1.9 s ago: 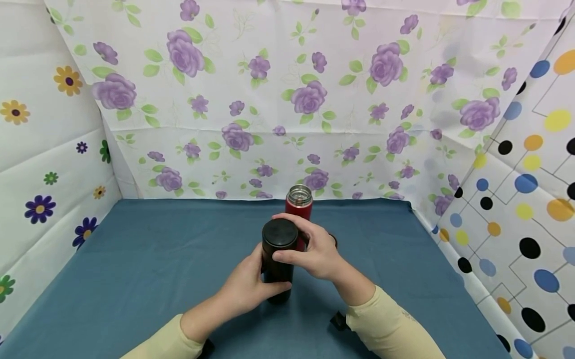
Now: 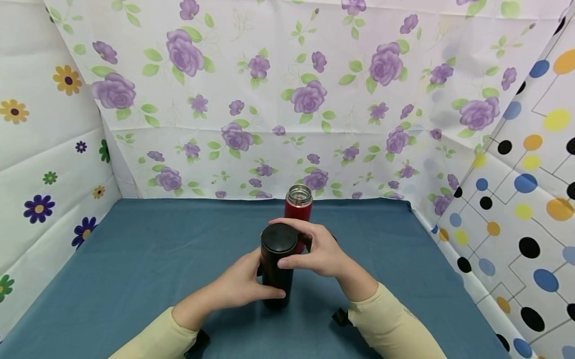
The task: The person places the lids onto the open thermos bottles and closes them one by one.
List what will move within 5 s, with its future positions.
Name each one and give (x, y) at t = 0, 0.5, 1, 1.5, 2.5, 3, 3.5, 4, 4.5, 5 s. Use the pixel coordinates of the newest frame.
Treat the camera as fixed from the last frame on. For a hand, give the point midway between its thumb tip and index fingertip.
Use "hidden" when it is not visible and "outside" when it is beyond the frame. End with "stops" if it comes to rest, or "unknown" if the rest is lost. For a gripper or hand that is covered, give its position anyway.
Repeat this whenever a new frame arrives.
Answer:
black thermos bottle: (277, 277) (276, 275) (275, 274) (275, 273) (273, 269) (272, 266) (269, 263) (264, 255) (258, 248) (251, 242)
black thermos lid: (279, 240) (278, 239) (277, 238) (277, 237) (276, 233) (274, 231) (272, 228) (263, 220) (255, 214) (247, 207)
left hand: (282, 264) (282, 261) (281, 259) (280, 260) (279, 259) (277, 256) (274, 254) (269, 247) (263, 240) (256, 235)
right hand: (273, 239) (272, 238) (271, 236) (271, 235) (272, 230) (272, 230) (273, 229) (276, 225) stops

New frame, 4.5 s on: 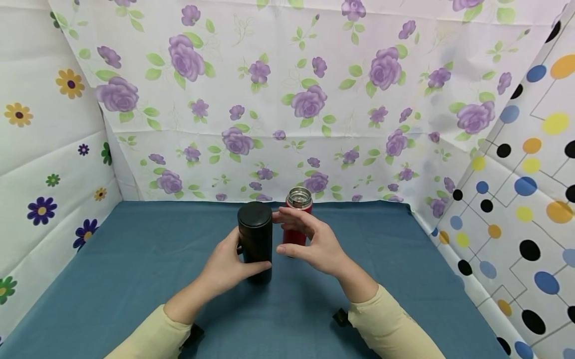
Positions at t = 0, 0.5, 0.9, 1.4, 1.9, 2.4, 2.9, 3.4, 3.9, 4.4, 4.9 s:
black thermos bottle: (257, 251) (250, 245) (248, 244) (242, 237) (237, 231) (234, 227) stops
black thermos lid: (254, 217) (247, 211) (245, 208) (239, 203) (233, 198) (232, 193) stops
left hand: (262, 244) (256, 238) (253, 236) (247, 231) (240, 224) (238, 220) (238, 221) (236, 217) (228, 209) (233, 212) (254, 224)
right hand: (278, 227) (276, 226) (271, 223) (252, 207) (239, 199) (235, 194) (234, 192) (241, 196) (263, 210) (285, 219) (302, 220)

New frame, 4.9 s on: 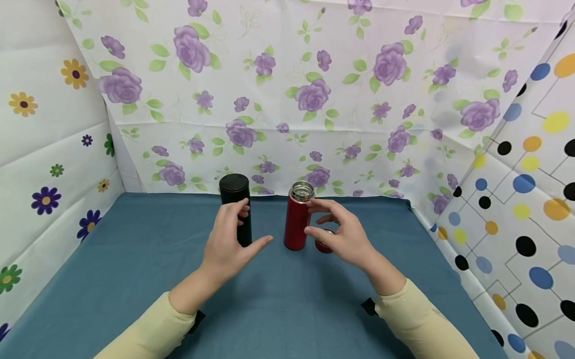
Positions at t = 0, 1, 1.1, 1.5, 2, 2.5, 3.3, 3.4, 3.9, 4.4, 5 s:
red thermos bottle: (297, 217) (297, 217) (297, 217) (297, 217) (297, 217) (300, 216) (299, 216) (299, 216) (299, 218) (294, 220) (289, 230)
left hand: (257, 218) (285, 214) (286, 212) (292, 212) (296, 211) (300, 212) (300, 212) (299, 213) (298, 214) (295, 217) (291, 227)
right hand: (305, 214) (326, 222) (326, 224) (323, 232) (321, 235) (320, 237) (317, 238) (316, 238) (317, 238) (317, 236) (314, 233)

